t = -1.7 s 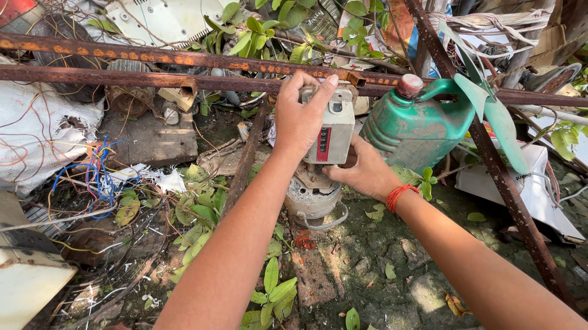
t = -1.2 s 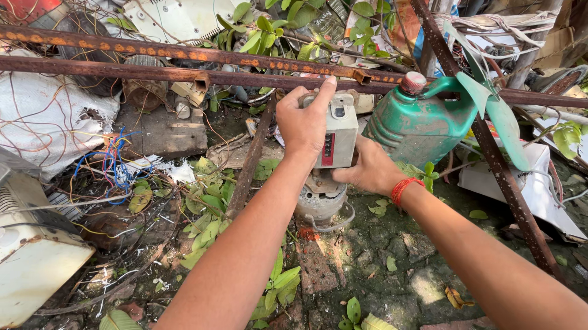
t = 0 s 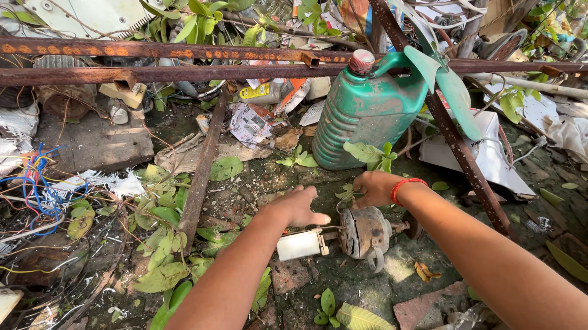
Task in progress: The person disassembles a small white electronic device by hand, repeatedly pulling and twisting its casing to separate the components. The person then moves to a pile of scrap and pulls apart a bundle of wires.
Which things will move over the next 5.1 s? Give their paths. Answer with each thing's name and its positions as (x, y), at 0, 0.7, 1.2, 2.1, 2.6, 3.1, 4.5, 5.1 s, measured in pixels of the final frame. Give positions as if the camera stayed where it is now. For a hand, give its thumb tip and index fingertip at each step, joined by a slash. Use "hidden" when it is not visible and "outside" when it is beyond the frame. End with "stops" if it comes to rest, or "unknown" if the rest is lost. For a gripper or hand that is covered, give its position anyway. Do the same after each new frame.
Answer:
white counter box attached to a round metal motor: (338, 238) (350, 223) (335, 206) (352, 219) (339, 224) (330, 220) hidden hidden
left hand: (326, 223)/(312, 193) (318, 235)/(325, 202) (311, 226)/(321, 195) (319, 227)/(323, 212) (299, 225)/(299, 218) (190, 142)/(180, 126) outside (10, 61)/outside
right hand: (356, 209)/(356, 190) (376, 251)/(363, 193) (357, 229)/(354, 193) (384, 255)/(365, 197) (372, 248)/(358, 200) (273, 166)/(285, 153) (73, 42)/(86, 47) (90, 63)/(84, 64)

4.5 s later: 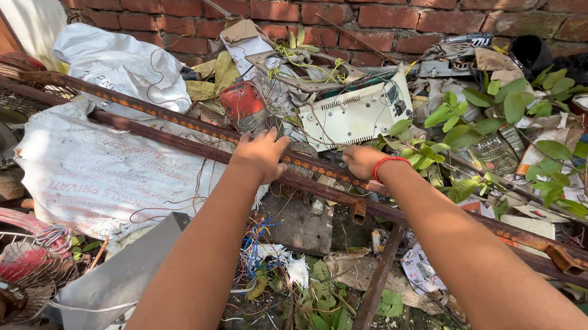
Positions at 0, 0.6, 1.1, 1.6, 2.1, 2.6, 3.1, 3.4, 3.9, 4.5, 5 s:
long rusty metal bar frame with orange spots: (354, 190) (354, 190) (354, 190) (354, 190) (354, 190) (354, 190) (313, 177) (312, 191) (315, 185) (323, 198) (326, 198)
tangle of thin copper wires: (276, 124) (288, 134) (289, 108) (263, 65) (251, 60) (252, 96) (260, 114) (267, 117) stops
left hand: (284, 169)/(284, 139) (306, 166)/(294, 155) (278, 87)/(269, 79) outside (146, 6)/outside (204, 122)/(210, 109) (237, 122)/(228, 124) (240, 138)/(235, 133) (235, 137)/(224, 141) (219, 143)/(206, 146) (219, 143)/(214, 142)
right hand: (343, 159)/(345, 160) (346, 175)/(338, 171) (361, 96)/(359, 96) outside outside (299, 79)/(301, 81) (296, 131)/(293, 133) (269, 139)/(275, 143) (248, 171)/(260, 159) (256, 188)/(265, 173) (238, 182)/(256, 161)

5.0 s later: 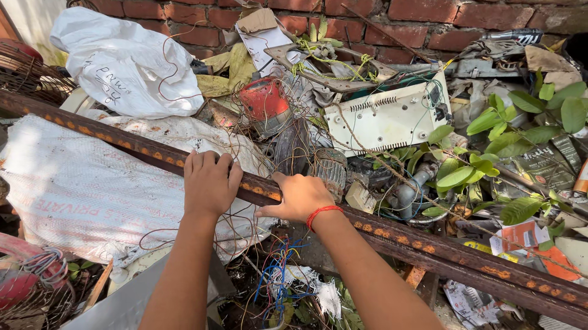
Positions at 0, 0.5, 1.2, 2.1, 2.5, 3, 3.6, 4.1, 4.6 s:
long rusty metal bar frame with orange spots: (358, 227) (362, 224) (369, 220) (328, 207) (333, 207) (323, 202) (317, 199) stops
left hand: (237, 165)/(230, 162) (266, 168)/(260, 166) (270, 159)/(255, 166) (272, 160)/(263, 167) (273, 158)/(264, 164) (270, 157)/(260, 163) (271, 155)/(263, 162) stops
right hand: (260, 216)/(280, 185) (266, 199)/(283, 179) (267, 194)/(280, 190) (303, 171)/(274, 134) (311, 169)/(290, 135) (322, 166)/(302, 148) (295, 124)/(294, 107) (298, 141)/(320, 118) (300, 149)/(321, 121)

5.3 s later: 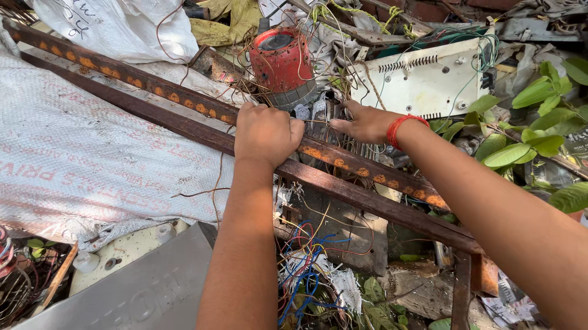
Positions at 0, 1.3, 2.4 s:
long rusty metal bar frame with orange spots: (354, 182) (384, 198) (384, 198)
left hand: (292, 117)/(280, 131) (270, 195)/(293, 138) (300, 180)/(314, 167)
right hand: (331, 122)/(347, 100) (352, 245)/(354, 153) (374, 238)/(374, 199)

